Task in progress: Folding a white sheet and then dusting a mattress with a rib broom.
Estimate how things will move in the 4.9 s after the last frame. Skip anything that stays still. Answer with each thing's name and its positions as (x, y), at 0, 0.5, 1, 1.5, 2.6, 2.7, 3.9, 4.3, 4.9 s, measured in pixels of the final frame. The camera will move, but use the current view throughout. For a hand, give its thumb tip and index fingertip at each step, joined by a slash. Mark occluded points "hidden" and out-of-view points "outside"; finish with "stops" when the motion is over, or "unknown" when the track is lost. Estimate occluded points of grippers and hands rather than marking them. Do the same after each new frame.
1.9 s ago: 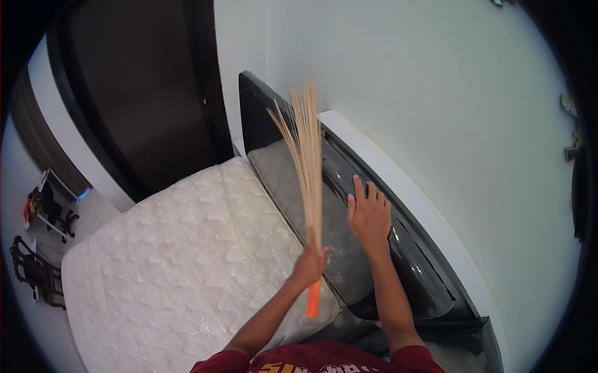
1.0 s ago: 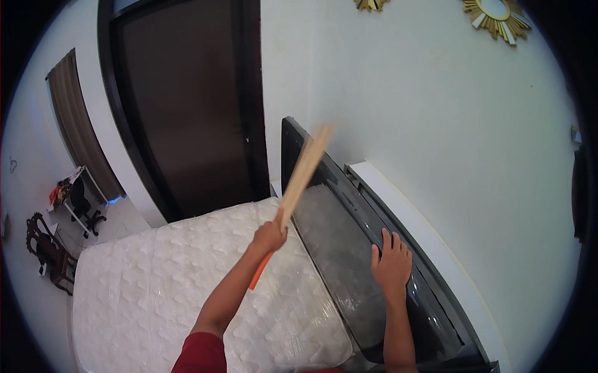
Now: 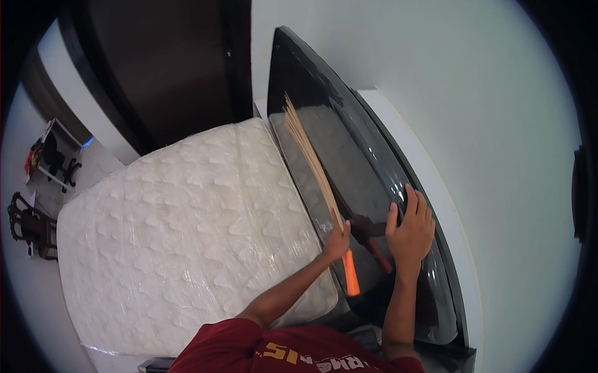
rib broom with orange handle: (327, 194) (322, 239) (326, 257) (380, 273) (351, 310) (345, 304) (307, 305) (370, 260) (357, 264)
left hand: (344, 222)/(324, 211) (340, 268)/(326, 250) (324, 324)/(328, 296) (258, 319)/(262, 301) (254, 315)/(254, 296) (253, 320)/(254, 300) (238, 333)/(236, 319) (250, 324)/(249, 310) (282, 315)/(284, 299)
right hand: (397, 205)/(410, 186) (393, 203)/(408, 187) (321, 292)/(321, 288) (381, 308)/(387, 303) (361, 327)/(366, 324) (353, 326)/(360, 322) (313, 329)/(318, 318) (365, 313)/(370, 307) (368, 322)/(373, 318)

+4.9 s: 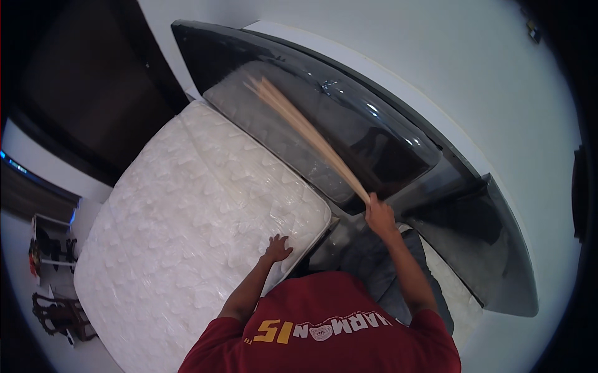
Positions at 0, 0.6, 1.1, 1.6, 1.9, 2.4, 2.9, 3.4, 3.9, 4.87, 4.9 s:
rib broom with orange handle: (327, 154) (373, 165) (381, 172) (380, 160) (388, 154) (371, 203) (363, 218) (361, 218) (333, 186) (305, 192) (297, 189)
left hand: (295, 249)/(290, 233) (352, 137)/(352, 112) (374, 130)/(380, 114) (376, 130)/(377, 113) (372, 133)/(374, 114) (371, 136)/(376, 114) (370, 145)/(379, 117) (368, 146)/(377, 119) (270, 228)/(260, 211) (272, 249)/(265, 236) (272, 249)/(265, 236)
right hand: (371, 206)/(374, 201) (409, 204)/(413, 201) (413, 205)/(416, 203) (416, 200)/(421, 196) (429, 194)/(433, 188) (402, 223)/(405, 220) (388, 236)/(395, 237) (382, 233)/(391, 236) (359, 218)/(363, 220) (332, 218)/(336, 214) (326, 214)/(329, 209)

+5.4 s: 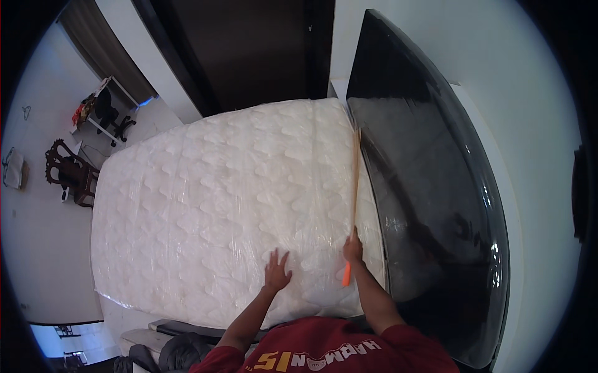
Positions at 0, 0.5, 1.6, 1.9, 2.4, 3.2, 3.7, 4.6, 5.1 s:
rib broom with orange handle: (354, 207) (356, 219) (298, 254) (331, 297) (322, 294) (310, 287) (327, 279) (326, 317) (268, 277)
left hand: (293, 272)/(289, 252) (290, 277)/(279, 251) (258, 290)/(263, 273) (244, 292)/(250, 275) (247, 301)/(258, 282) (244, 299)/(256, 285) (256, 299)/(266, 280) (258, 298)/(265, 279) (253, 301)/(264, 285)
right hand: (347, 238)/(357, 223) (350, 254)/(355, 240) (299, 298)/(304, 293) (301, 322)/(303, 323) (298, 329)/(302, 329) (293, 323)/(297, 325) (302, 322)/(305, 324) (298, 339)/(293, 339) (280, 319)/(285, 320)

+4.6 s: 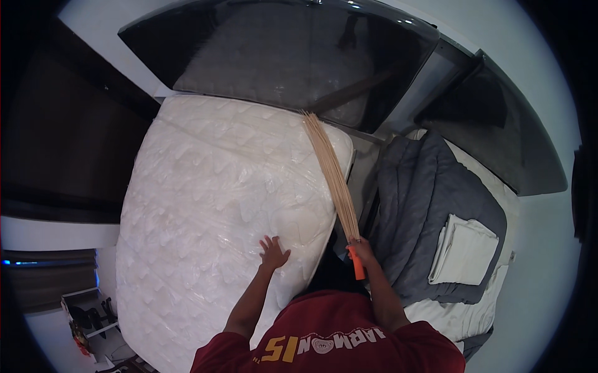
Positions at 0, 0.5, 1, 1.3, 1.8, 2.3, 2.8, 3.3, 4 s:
rib broom with orange handle: (341, 198) (272, 231) (255, 235) (297, 200) (280, 173) (283, 241) (257, 227) (257, 175) (255, 179)
left hand: (291, 253)/(276, 238) (289, 259)/(278, 239) (281, 285)/(254, 269) (283, 283)/(257, 265) (282, 285)/(256, 272) (288, 290)/(260, 284) (289, 290)/(264, 283) (289, 295)/(265, 291) (290, 294)/(265, 289)
right hand: (352, 236)/(350, 240) (319, 241)/(324, 238) (309, 256)/(314, 253) (326, 230)/(333, 228) (331, 202)/(325, 189) (340, 242)/(326, 233) (306, 235)/(291, 227) (307, 190)/(290, 179) (307, 196)/(292, 184)

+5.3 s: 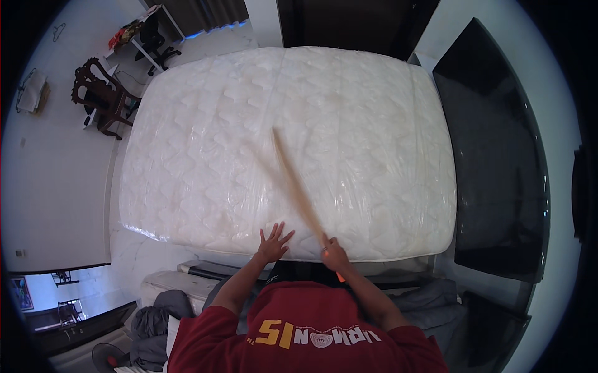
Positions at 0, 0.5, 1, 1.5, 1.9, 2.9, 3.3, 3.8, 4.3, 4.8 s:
rib broom with orange handle: (306, 211) (391, 198) (270, 203) (401, 212) (288, 212) (411, 225) (357, 201) (403, 280) (358, 270) (368, 272)
left hand: (288, 247)/(292, 230) (257, 240)/(252, 217) unknown
right hand: (328, 249)/(329, 232) (376, 235)/(385, 223) (284, 249)/(286, 233) (383, 247)/(383, 248) (317, 247)/(320, 246) (401, 268)/(403, 265) (354, 259)/(363, 249) (360, 279)/(376, 286) (333, 269)/(338, 269) (340, 278)/(346, 275)

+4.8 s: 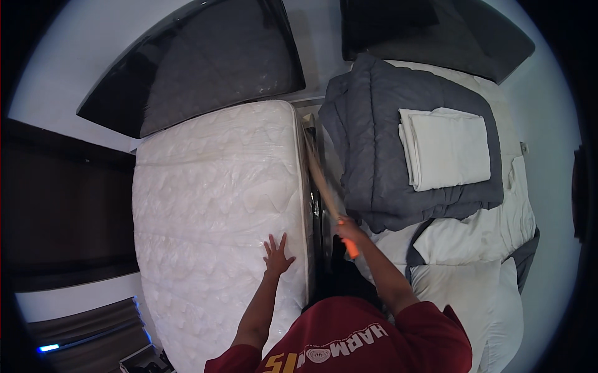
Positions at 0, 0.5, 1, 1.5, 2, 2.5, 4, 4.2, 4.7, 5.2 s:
rib broom with orange handle: (327, 196) (350, 227) (345, 199) (333, 194) (324, 191) (342, 170) (402, 130) (402, 130) (440, 146) (448, 154)
folded gray comforter: (388, 149) (388, 149) (388, 149) (388, 149) (388, 149) (388, 149) (415, 164) (444, 157) (457, 129) (459, 131)
folded white sheet: (446, 149) (446, 149) (446, 149) (446, 149) (446, 149) (446, 149) (466, 143) (497, 141) (492, 165) (492, 165)
left hand: (296, 261)/(285, 234) (298, 258)/(286, 233) (299, 258)/(288, 234) (301, 258)/(291, 234) (298, 255)/(287, 234) (309, 205)/(297, 197) (379, 134)/(365, 126) (405, 127)/(400, 118) (429, 141)/(406, 127) (377, 154)/(369, 138)
right hand: (333, 229)/(332, 220) (341, 227)/(349, 217) (329, 203)/(330, 203) (326, 206)/(331, 199) (324, 213)/(325, 206) (363, 213)/(362, 201) (486, 183)/(486, 184) (517, 187)/(518, 186) (478, 199)/(490, 197) (452, 205)/(469, 191)

